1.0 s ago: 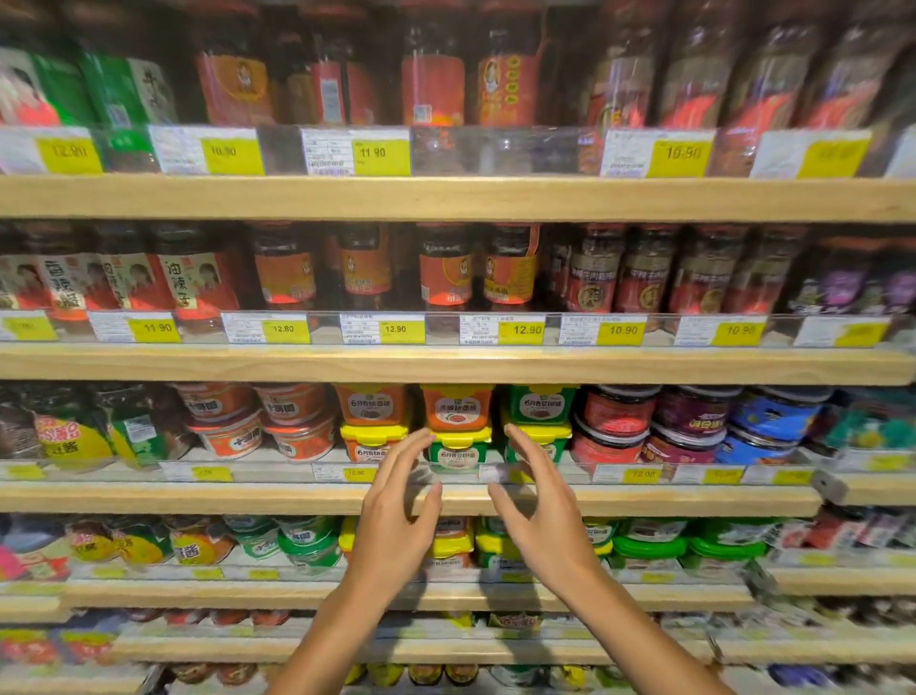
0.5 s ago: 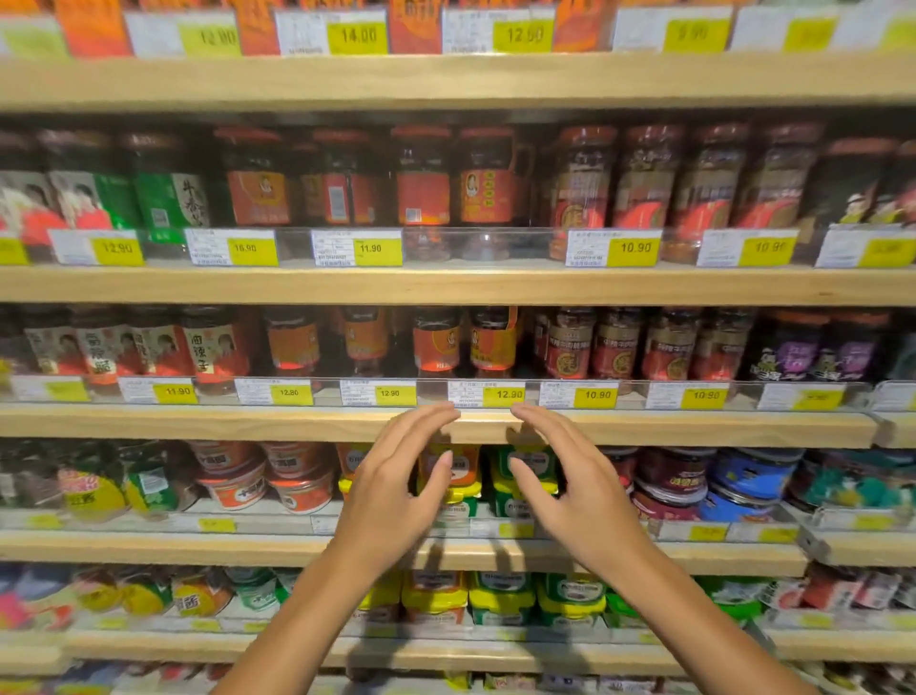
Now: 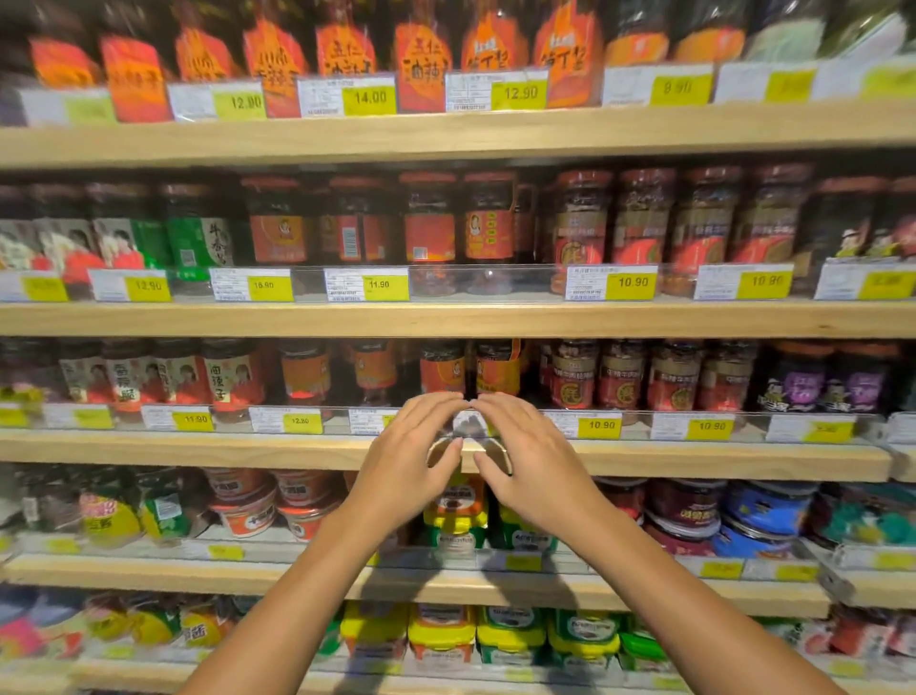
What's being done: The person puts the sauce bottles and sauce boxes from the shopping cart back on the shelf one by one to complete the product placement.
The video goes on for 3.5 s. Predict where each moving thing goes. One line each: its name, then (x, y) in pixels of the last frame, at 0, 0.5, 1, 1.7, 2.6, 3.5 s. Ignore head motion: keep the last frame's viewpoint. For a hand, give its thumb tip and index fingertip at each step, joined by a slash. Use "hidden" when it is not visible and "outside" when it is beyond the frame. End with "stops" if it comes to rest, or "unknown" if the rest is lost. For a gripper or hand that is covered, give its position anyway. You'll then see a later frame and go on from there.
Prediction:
left hand: (460, 440)/(466, 403) (447, 434)/(449, 385) (442, 435)/(444, 383) (327, 421)/(325, 394) (305, 419)/(315, 379) (258, 392)/(275, 379)
right hand: (476, 450)/(474, 399) (465, 441)/(477, 400) (479, 429)/(497, 394) (377, 440)/(392, 401) (311, 403)/(355, 382) (304, 402)/(344, 384)

